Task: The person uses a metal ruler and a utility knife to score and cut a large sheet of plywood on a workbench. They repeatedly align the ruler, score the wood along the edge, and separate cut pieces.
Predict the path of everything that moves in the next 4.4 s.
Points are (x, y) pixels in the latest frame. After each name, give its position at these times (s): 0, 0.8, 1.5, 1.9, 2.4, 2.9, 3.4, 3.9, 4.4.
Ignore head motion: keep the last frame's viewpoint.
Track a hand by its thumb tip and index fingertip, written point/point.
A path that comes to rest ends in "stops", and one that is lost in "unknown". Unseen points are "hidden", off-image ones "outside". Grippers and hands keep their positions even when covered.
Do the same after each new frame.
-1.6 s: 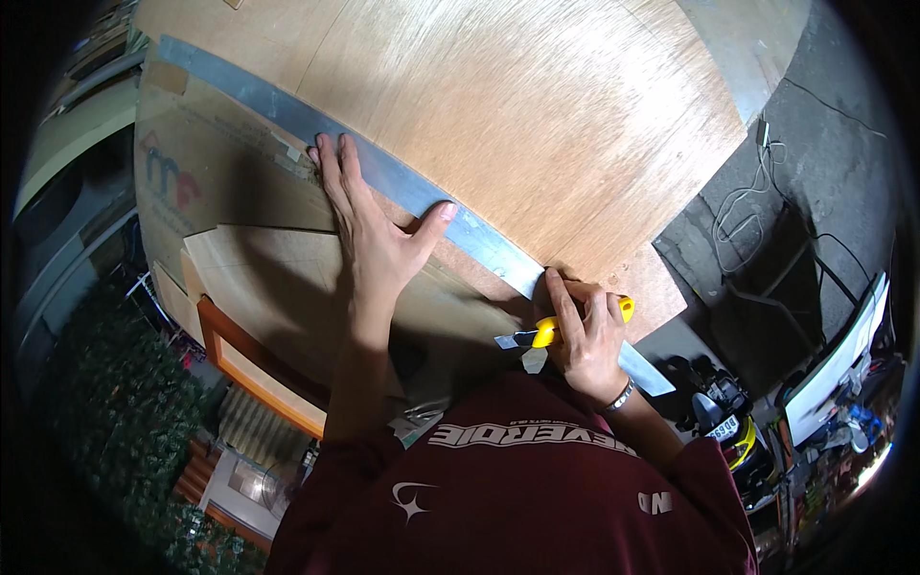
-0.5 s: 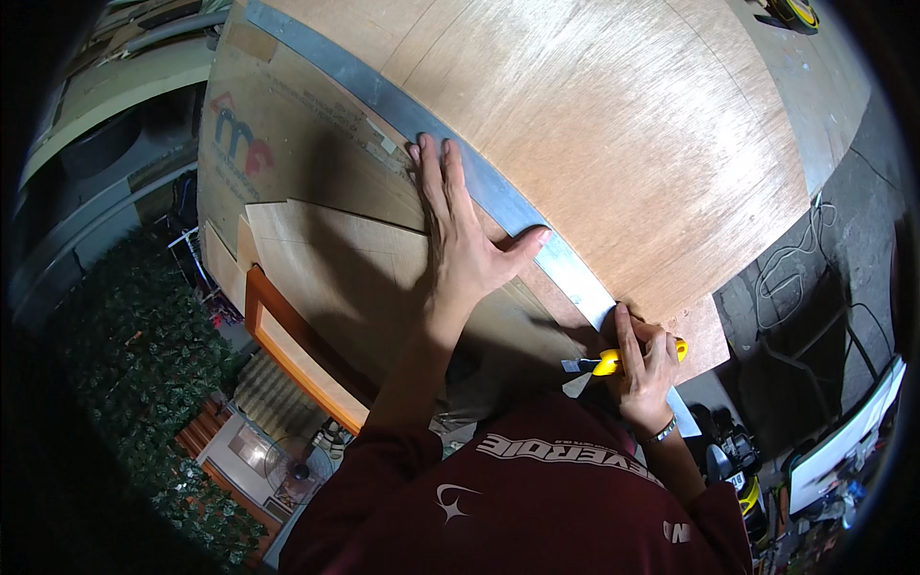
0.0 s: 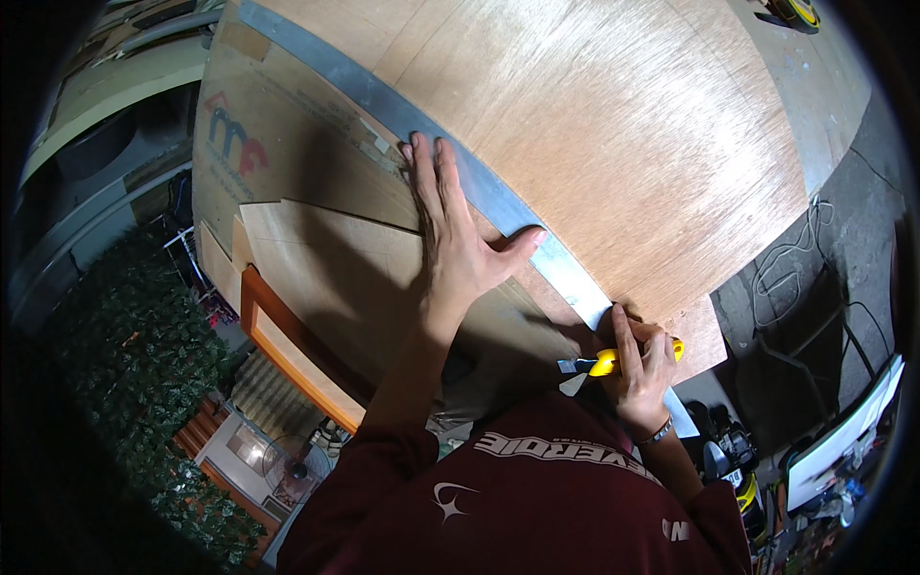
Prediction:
long metal ruler: (482, 187) (478, 184) (501, 210) (503, 212) (502, 213) (483, 184) (488, 184) (501, 186) (482, 161)
yellow utility knife: (620, 359) (618, 358) (615, 359) (615, 360) (613, 358) (621, 358) (621, 356) (703, 303) (468, 88)
right hand: (605, 345)/(620, 304) (603, 349)/(618, 304) (605, 352)/(617, 303) (602, 354)/(615, 304) (603, 352)/(614, 303) (607, 340)/(618, 306) (607, 339)/(618, 304) (688, 311)/(700, 268) (475, 95)/(466, 72)

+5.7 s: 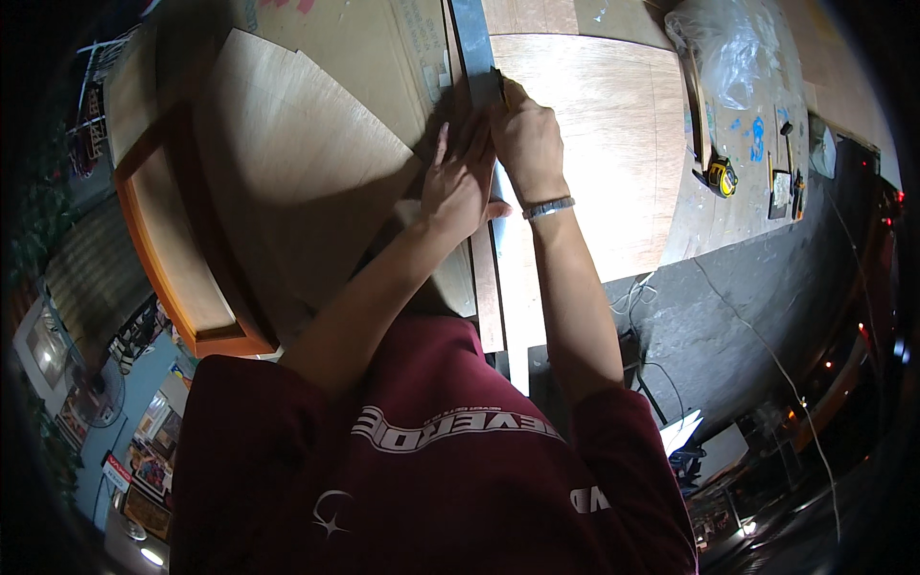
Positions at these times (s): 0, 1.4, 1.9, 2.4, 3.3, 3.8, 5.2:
long metal ruler: (486, 137) (494, 159) (494, 160) (494, 161) (486, 136) (487, 134) hidden
yellow utility knife: (506, 98) (523, 274) (524, 287) (546, 286) (502, 81) (507, 122) (522, 289)
right hand: (503, 105)/(501, 82) (519, 288)/(528, 260) (520, 306)/(528, 276) (539, 299)/(547, 267) (500, 89)/(497, 70) (496, 128)/(504, 111) (518, 302)/(528, 270)

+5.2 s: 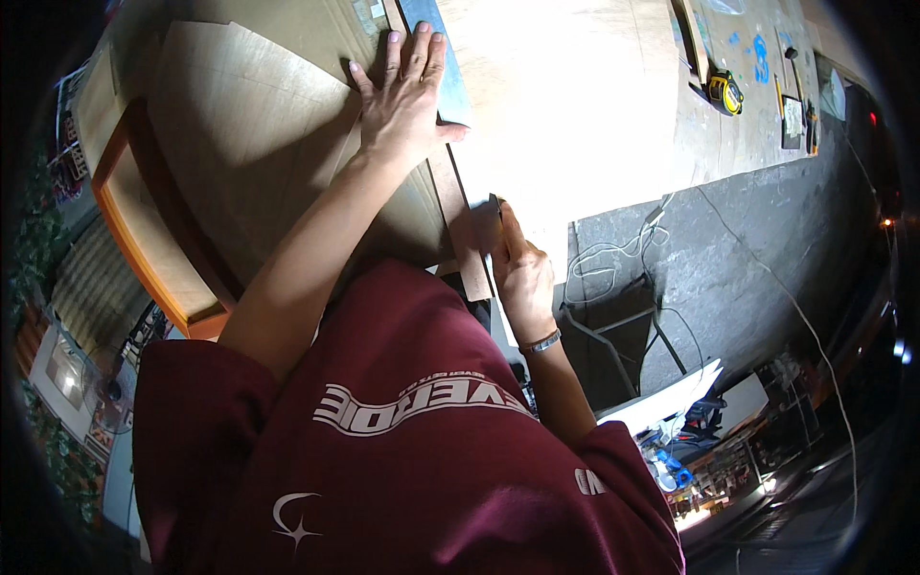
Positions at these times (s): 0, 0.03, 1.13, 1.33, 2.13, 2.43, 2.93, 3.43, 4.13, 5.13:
long metal ruler: hidden hidden (442, 60) (439, 62) (442, 64) (444, 69) (447, 79) (441, 81) (434, 108) (677, 176)
yellow utility knife: (503, 223) (503, 225) outside outside (472, 87) (488, 155) (500, 214) (495, 223) (494, 256) (552, 364)
right hand: (500, 238)/(507, 201) (500, 240)/(507, 204) (461, 19)/outside (455, 14)/outside (458, 90)/(466, 67) (485, 165)/(488, 135) (501, 229)/(505, 194) (481, 248)/(496, 214) (477, 245)/(490, 225) (545, 349)/(560, 354)

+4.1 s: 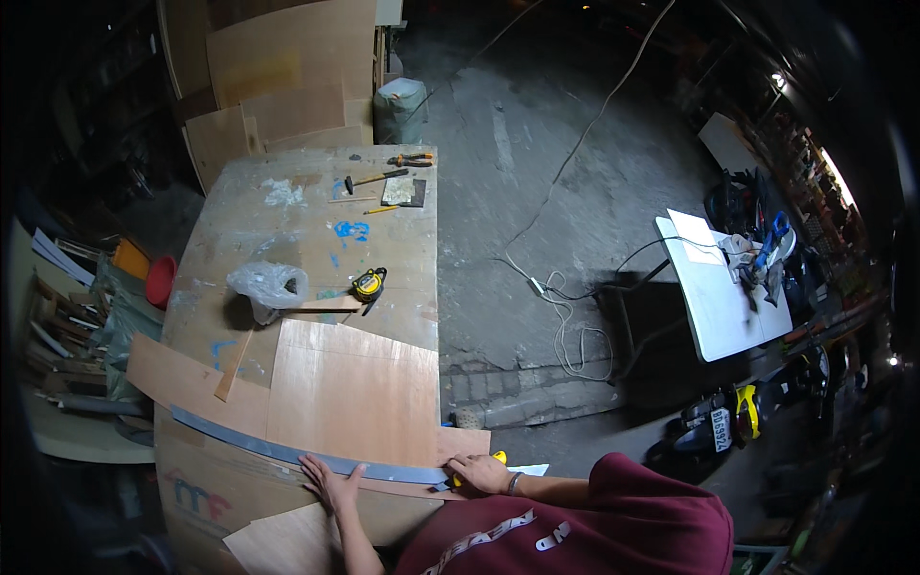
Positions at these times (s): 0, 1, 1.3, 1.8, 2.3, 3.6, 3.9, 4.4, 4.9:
long metal ruler: (359, 469) (423, 340) (472, 318) (456, 327) (407, 285) (364, 363) (362, 364) (364, 360) (364, 356)
yellow utility knife: (476, 469) (559, 452) (565, 448) (557, 440) (545, 411) (490, 382) stops
pencil-marked plywood panel: (355, 398) (356, 400) (366, 409) (391, 429) (314, 503) (281, 517) (289, 531) (297, 531) (297, 530)
left hand: (362, 470)/(305, 454) (319, 434)/(270, 429) (326, 465)/(283, 457) (339, 484)/(344, 470) (379, 556)/(350, 549) (381, 535)/(371, 534) (393, 532)/(379, 533) (397, 530)/(384, 533) (400, 526)/(392, 527)
right hand: (462, 478)/(451, 465) (545, 455)/(551, 445) (547, 446)/(557, 440) (539, 443)/(549, 436) (524, 416)/(536, 407) (479, 396)/(482, 381) stops

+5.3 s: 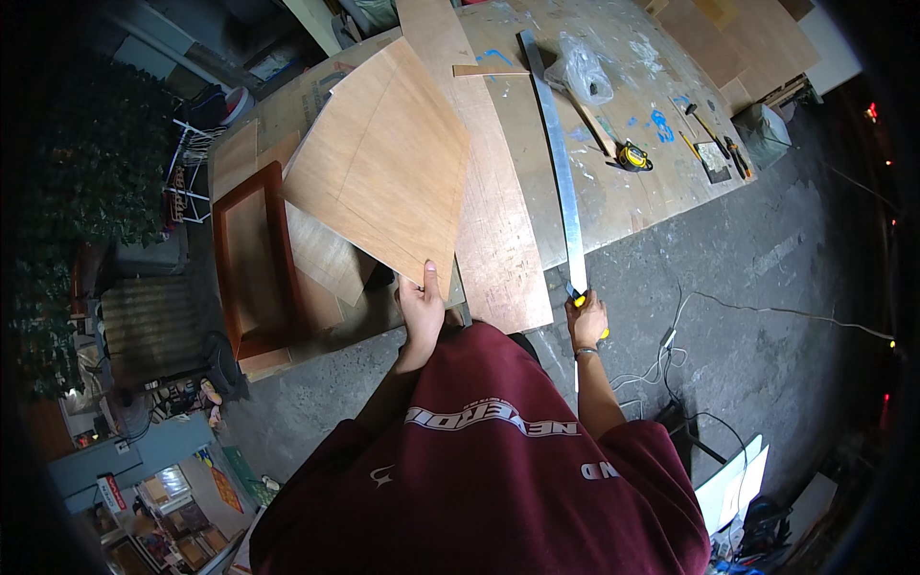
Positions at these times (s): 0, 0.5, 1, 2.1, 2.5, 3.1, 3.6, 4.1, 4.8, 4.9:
long metal ruler: (565, 180) (565, 181) (565, 180) (584, 177) (597, 193) (463, 205) (455, 188) stops
yellow utility knife: (582, 305) (582, 305) (582, 305) (602, 327) (613, 337) (503, 346) (476, 283) stops
pencil-marked plywood panel: (388, 158) (390, 158) (391, 157) (454, 190) (473, 191) (507, 168) stops
left hand: (430, 264)/(421, 256) (433, 264)/(427, 257) (433, 264)/(426, 256) (399, 262)/(403, 250) (417, 250)/(420, 242) (435, 184)/(438, 165) (431, 154)/(448, 152) stops
right hand: (569, 302)/(585, 299) (569, 303)/(585, 299) (569, 304)/(584, 300) (592, 329)/(606, 319) (595, 337)/(612, 323) (489, 347)/(507, 324) (473, 284)/(487, 252) (469, 286)/(483, 255) stops

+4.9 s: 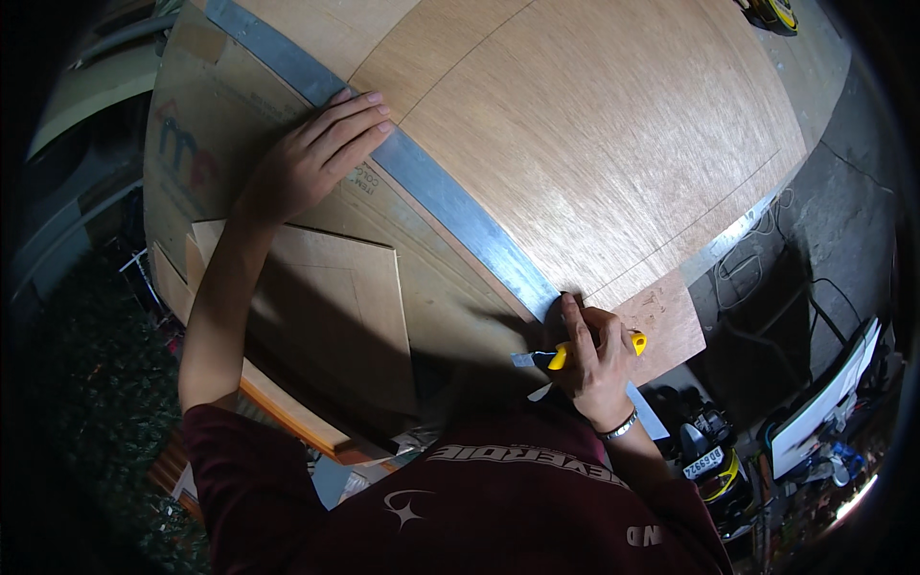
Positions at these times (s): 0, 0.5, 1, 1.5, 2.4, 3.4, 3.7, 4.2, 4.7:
long metal ruler: (446, 197) (446, 201) (447, 205) (453, 208) (465, 214) (466, 187) stops
yellow utility knife: (575, 352) (576, 353) (577, 359) (575, 357) (574, 354) (452, 129) (448, 133) (443, 140) (489, 189)
left hand: (361, 150)/(385, 124) (359, 148)/(381, 122) (354, 142)/(380, 123) (387, 189)/(381, 117) (501, 252)/(416, 154) (542, 252)/(440, 153) (545, 252)/(442, 156) (540, 253)/(445, 156) (534, 243)/(443, 155)
right hand: (561, 346)/(569, 294) (560, 344)/(571, 293) (562, 350)/(573, 299) (563, 347)/(569, 299) (565, 341)/(569, 297) (456, 157)/(451, 110) (456, 156)/(446, 114) (439, 153)/(438, 127) (492, 205)/(478, 163)

